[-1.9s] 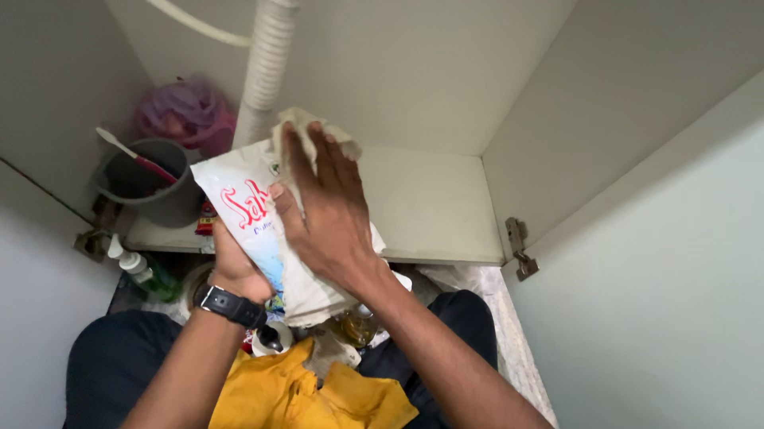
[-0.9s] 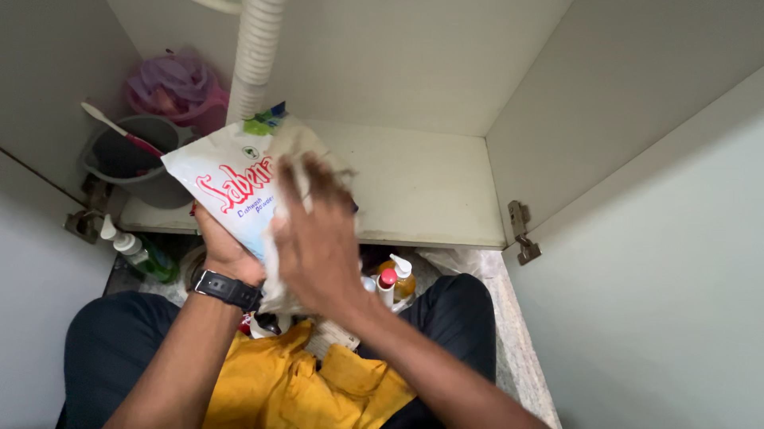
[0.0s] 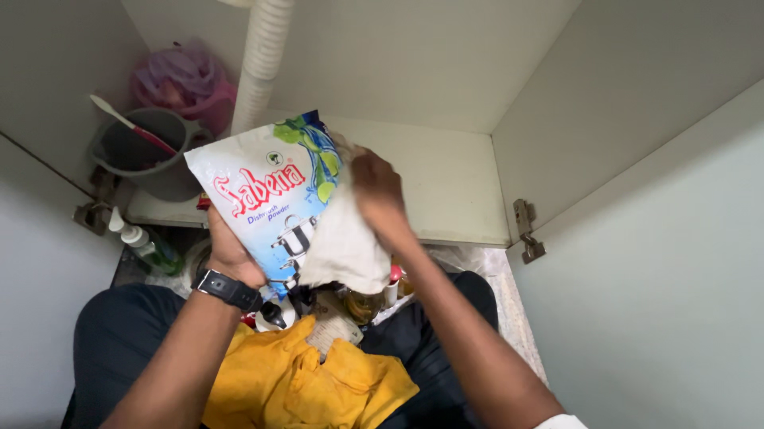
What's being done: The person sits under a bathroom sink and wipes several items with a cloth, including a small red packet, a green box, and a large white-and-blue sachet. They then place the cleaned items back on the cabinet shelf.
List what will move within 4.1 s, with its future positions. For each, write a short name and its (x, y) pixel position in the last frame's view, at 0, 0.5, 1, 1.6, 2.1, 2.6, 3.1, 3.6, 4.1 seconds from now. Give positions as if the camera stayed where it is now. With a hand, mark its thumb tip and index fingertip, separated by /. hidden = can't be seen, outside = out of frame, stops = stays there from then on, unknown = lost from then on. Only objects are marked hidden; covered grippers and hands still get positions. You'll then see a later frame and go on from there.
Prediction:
white-and-blue Sabena dishwash powder sachet: (275, 200) (288, 203) (300, 177) (293, 198) (298, 224) (298, 206) (254, 171) (273, 163) (255, 151)
off-white wiping cloth: (344, 236) (351, 229) (345, 206) (321, 204) (321, 248) (309, 241) (309, 232) (317, 259) (323, 271)
left hand: (229, 169)/(284, 158) (248, 164)/(306, 160) (277, 195)/(314, 175) (273, 225)/(295, 215) (235, 206)/(280, 202) (215, 189)/(267, 166) (260, 199)/(273, 173) (291, 227)/(292, 226) (254, 202)/(250, 207)
right hand: (359, 154)/(353, 159) (337, 132)/(327, 133) (379, 113)/(370, 120) (267, 173)/(261, 129) (275, 209)/(277, 157) (266, 204)/(270, 143) (313, 170)/(322, 119) (378, 169)/(359, 160) (351, 182)/(339, 171)

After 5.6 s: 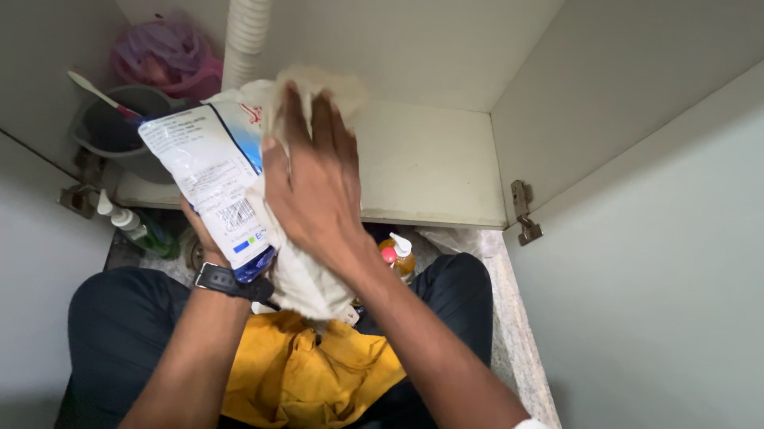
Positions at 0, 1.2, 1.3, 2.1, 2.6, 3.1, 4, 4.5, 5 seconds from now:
white-and-blue Sabena dishwash powder sachet: (229, 179) (226, 191) (223, 184) (217, 166) (232, 163) (255, 183) (253, 212) (240, 214) (255, 197)
off-white wiping cloth: (308, 214) (293, 181) (299, 204) (318, 255) (320, 268) (339, 264) (352, 195) (412, 205) (412, 205)
left hand: (182, 167)/(221, 140) (167, 174)/(211, 144) (160, 173)/(205, 139) (147, 174)/(205, 124) (148, 170)/(216, 130) (175, 159)/(243, 136) (204, 177)/(258, 156) (205, 174)/(254, 159) (211, 159)/(260, 148)
right hand: (266, 145)/(285, 85) (269, 203)/(270, 137) (289, 181)/(301, 122) (340, 173)/(319, 174) (317, 184)/(304, 183) (333, 182)/(321, 179) (285, 170)/(284, 126) (408, 147)/(388, 110) (310, 224)/(328, 116)

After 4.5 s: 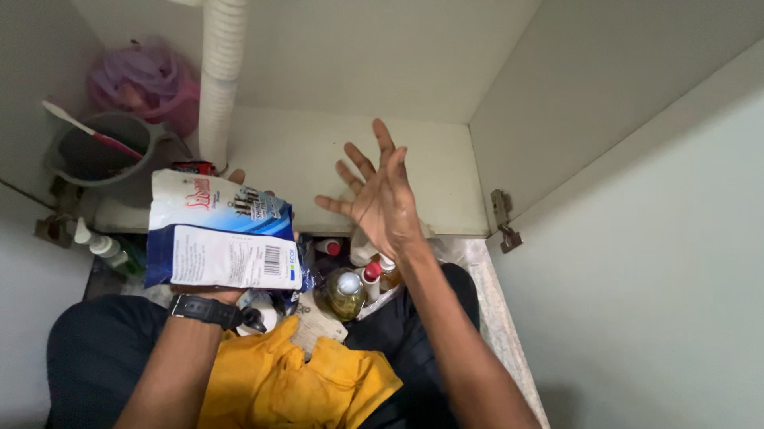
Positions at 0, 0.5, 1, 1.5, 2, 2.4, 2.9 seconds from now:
white-and-blue Sabena dishwash powder sachet: (227, 231) (242, 214) (260, 207) (280, 174) (290, 164) (301, 157) (304, 153)
left hand: (190, 192)/(240, 176) (196, 178)/(247, 165) (242, 200)/(249, 187) (286, 201)/(275, 182) (298, 208)/(288, 178) (306, 195)/(295, 169) (307, 186)/(299, 161)
right hand: (394, 164)/(374, 125) (297, 244)/(315, 134) (278, 229)/(288, 189) (302, 221)/(318, 153) (310, 213)/(316, 162) (317, 191)/(322, 159) (319, 180)/(323, 151)

